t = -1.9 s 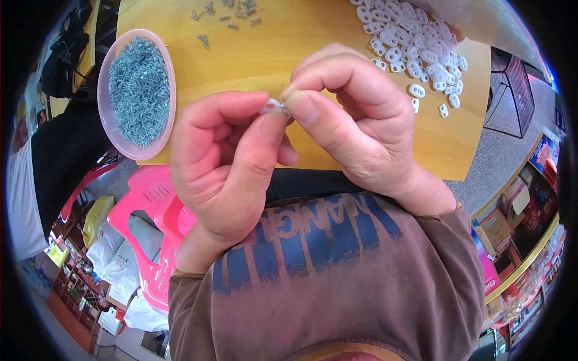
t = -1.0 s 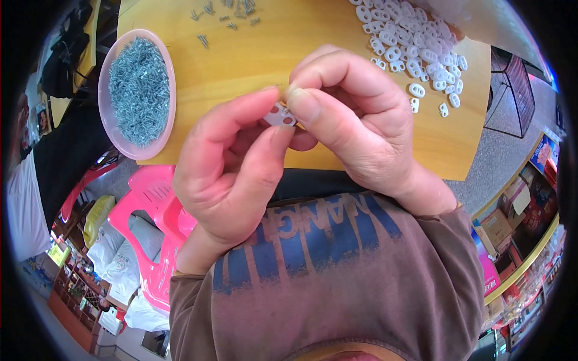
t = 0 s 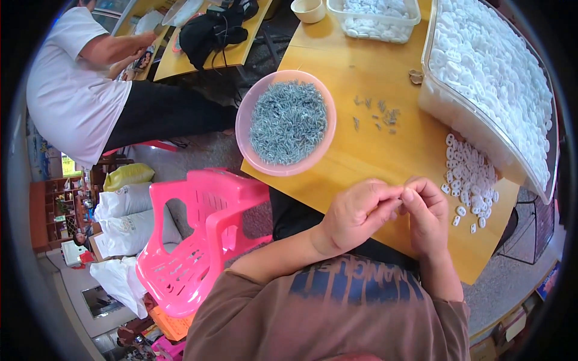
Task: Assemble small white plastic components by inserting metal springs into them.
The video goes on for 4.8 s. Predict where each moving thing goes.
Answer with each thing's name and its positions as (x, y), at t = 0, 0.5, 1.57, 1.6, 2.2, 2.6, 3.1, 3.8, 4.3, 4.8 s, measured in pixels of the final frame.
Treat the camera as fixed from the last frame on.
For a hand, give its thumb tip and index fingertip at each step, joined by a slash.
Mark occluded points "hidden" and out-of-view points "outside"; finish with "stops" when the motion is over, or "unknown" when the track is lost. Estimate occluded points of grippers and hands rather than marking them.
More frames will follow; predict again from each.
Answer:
small white two-hole plastic insert: (400, 190) (395, 184) (388, 192) (389, 191) (384, 185) (377, 197) (376, 208) (376, 205) (382, 209) (382, 212)
small metal spring: hidden (400, 183) hidden hidden (393, 184) (385, 197) (383, 210) (382, 206) (388, 211) (389, 213)
white oval plastic cord-lock housing: (461, 211) (461, 211) (461, 211) (461, 211) (461, 211) (461, 211) (459, 210) (457, 207) (423, 208) (408, 207)
left hand: (392, 203)/(401, 189) (389, 194)/(397, 172) (386, 200)/(393, 178) (385, 199)/(393, 178) (379, 189)/(387, 169) (371, 204)/(382, 175) (373, 212)/(373, 192) (374, 209)/(374, 190) (380, 213)/(380, 196) (381, 213)/(379, 199)
right hand: (407, 192)/(403, 196) (412, 189)/(407, 182) (408, 197)/(403, 194) (408, 197)/(403, 195) (413, 195)/(404, 187) (465, 205)/(472, 199) (465, 208)/(470, 205) (468, 208)/(460, 193) (437, 208)/(425, 187) (425, 212)/(411, 195)

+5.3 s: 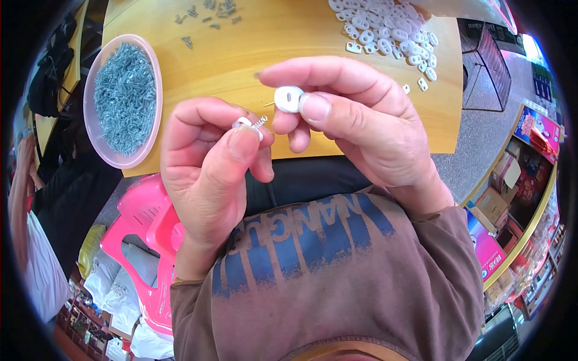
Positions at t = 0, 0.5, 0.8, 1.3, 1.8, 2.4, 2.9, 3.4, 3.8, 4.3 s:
small metal spring: (260, 122) (261, 122) (256, 118) (261, 119) (267, 121) (271, 124) (272, 124) (268, 123) (271, 123) (273, 123)
white oval plastic cord-lock housing: (289, 98) (287, 105) (294, 80) (296, 77) (296, 94) (287, 111) (287, 116) (285, 114) (287, 108) (287, 113)
right hand: (314, 100)/(277, 77) (304, 98)/(280, 93) (307, 83)/(289, 72) (314, 78)/(301, 62) (314, 110)/(302, 61) (303, 127)/(286, 85) (302, 131)/(283, 93) (300, 125)/(283, 91) (302, 123)/(285, 82) (301, 127)/(288, 86)

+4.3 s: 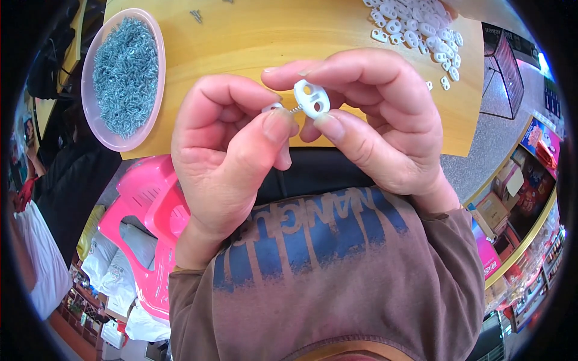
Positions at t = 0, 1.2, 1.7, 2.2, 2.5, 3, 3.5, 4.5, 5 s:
small white two-hole plastic insert: (275, 108) (272, 106) (278, 102) (283, 103) (280, 103) (278, 96) (293, 102) (261, 94) (262, 87)
small metal spring: (295, 109) (290, 113) (290, 108) (291, 103) (292, 104) (296, 105) (300, 107) (278, 91) (275, 85)
white oval plastic cord-lock housing: (312, 98) (308, 109) (301, 103) (306, 97) (305, 101) (303, 97) stops
left hand: (278, 114)/(262, 95) (280, 111)/(268, 90) (280, 109)/(268, 90) (276, 109)/(272, 87) (282, 107)/(272, 90) (280, 104)/(270, 89) (288, 117)/(278, 85) (262, 97)/(252, 82) (261, 92)/(251, 77)
right hand: (328, 116)/(318, 68) (326, 121)/(308, 84) (319, 119)/(296, 81) (324, 114)/(304, 72) (322, 117)/(303, 77) (319, 114)/(304, 75) (323, 111)/(311, 69) (339, 82)/(324, 63) (311, 97)/(285, 69)

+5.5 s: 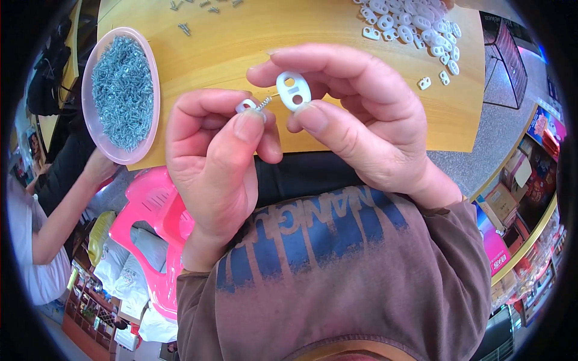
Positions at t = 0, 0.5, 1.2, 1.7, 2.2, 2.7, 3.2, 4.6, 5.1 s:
small white two-hole plastic insert: (248, 107) (254, 107) (285, 119) (282, 112) (257, 110) (263, 104) (266, 110) (267, 114) (245, 104)
small metal spring: (264, 103) (270, 106) (299, 120) (291, 112) (282, 108) (273, 105) hidden hidden hidden
white oval plastic cord-lock housing: (294, 91) (288, 95) (318, 115) (305, 103) (284, 108) (289, 102) (290, 100) (282, 101) (256, 97)
left hand: (245, 118)/(235, 98) (252, 116)/(245, 94) (285, 128)/(276, 108) (280, 126)/(269, 88) (259, 116)/(246, 100) (259, 115)/(250, 89) (265, 130)/(254, 89) (273, 139)/(245, 98) (244, 119)/(230, 86)
right hand: (308, 115)/(284, 55) (311, 113)/(275, 65) (332, 127)/(301, 87) (321, 120)/(287, 76) (301, 120)/(272, 79) (305, 121)/(277, 72) (302, 111)/(282, 76) (298, 116)/(264, 82) (284, 111)/(257, 84)

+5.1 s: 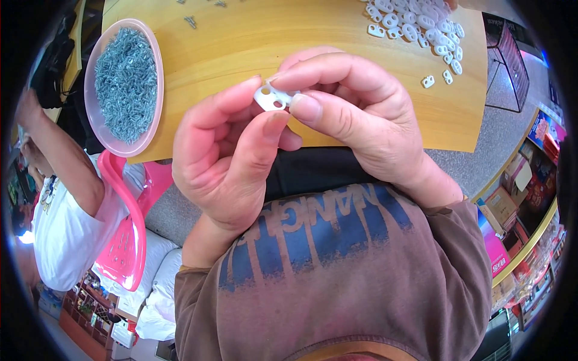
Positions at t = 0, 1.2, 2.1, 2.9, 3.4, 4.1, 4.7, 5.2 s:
small white two-hole plastic insert: (270, 99) (284, 111) (322, 149) (303, 135) (316, 143) (322, 156) (315, 154) (325, 157)
white oval plastic cord-lock housing: (282, 93) (293, 95) (328, 129) (308, 114) (316, 123) (325, 141) (316, 134) (326, 137)
left hand: (270, 114)/(254, 80) (292, 136)/(265, 98) (312, 163)/(295, 103) (291, 156)/(277, 94) (300, 158)/(284, 100) (309, 169)/(296, 125) (303, 167)/(287, 118) (312, 171)/(295, 119)
right hand: (311, 108)/(283, 80) (319, 111)/(290, 80) (343, 167)/(320, 111) (330, 157)/(303, 101) (328, 171)/(309, 109) (340, 172)/(318, 128) (332, 170)/(307, 117) (339, 184)/(305, 113)

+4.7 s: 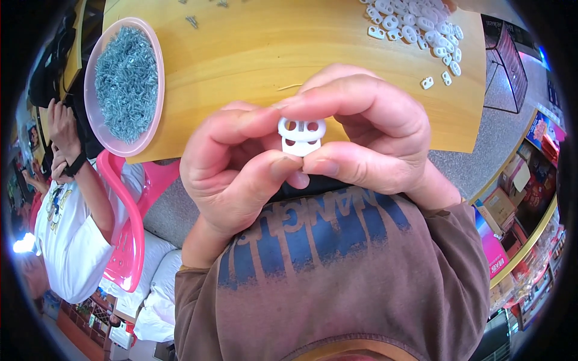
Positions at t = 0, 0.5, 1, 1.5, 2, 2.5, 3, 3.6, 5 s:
small white two-hole plastic insert: (301, 147) (311, 150) (318, 148) (326, 152) (315, 139) (303, 127) (311, 120) (287, 115) (280, 138)
white oval plastic cord-lock housing: (302, 127) (311, 129) (315, 127) (324, 135) (331, 146) (303, 109) (308, 99) (293, 96) (283, 119)
left hand: (290, 161)/(272, 112) (299, 164)/(280, 112) (304, 163)/(284, 112) (315, 167)/(294, 129) (319, 164)/(304, 138) (296, 144)/(280, 100) (302, 152)/(283, 92) (279, 134)/(265, 89) (248, 120)/(271, 134)
right hand: (319, 163)/(292, 111) (325, 177)/(289, 106) (336, 173)/(284, 93) (344, 178)/(300, 108) (347, 175)/(309, 127) (323, 140)/(277, 82) (355, 108)/(279, 74) (311, 122)/(279, 68) (304, 148)/(277, 95)

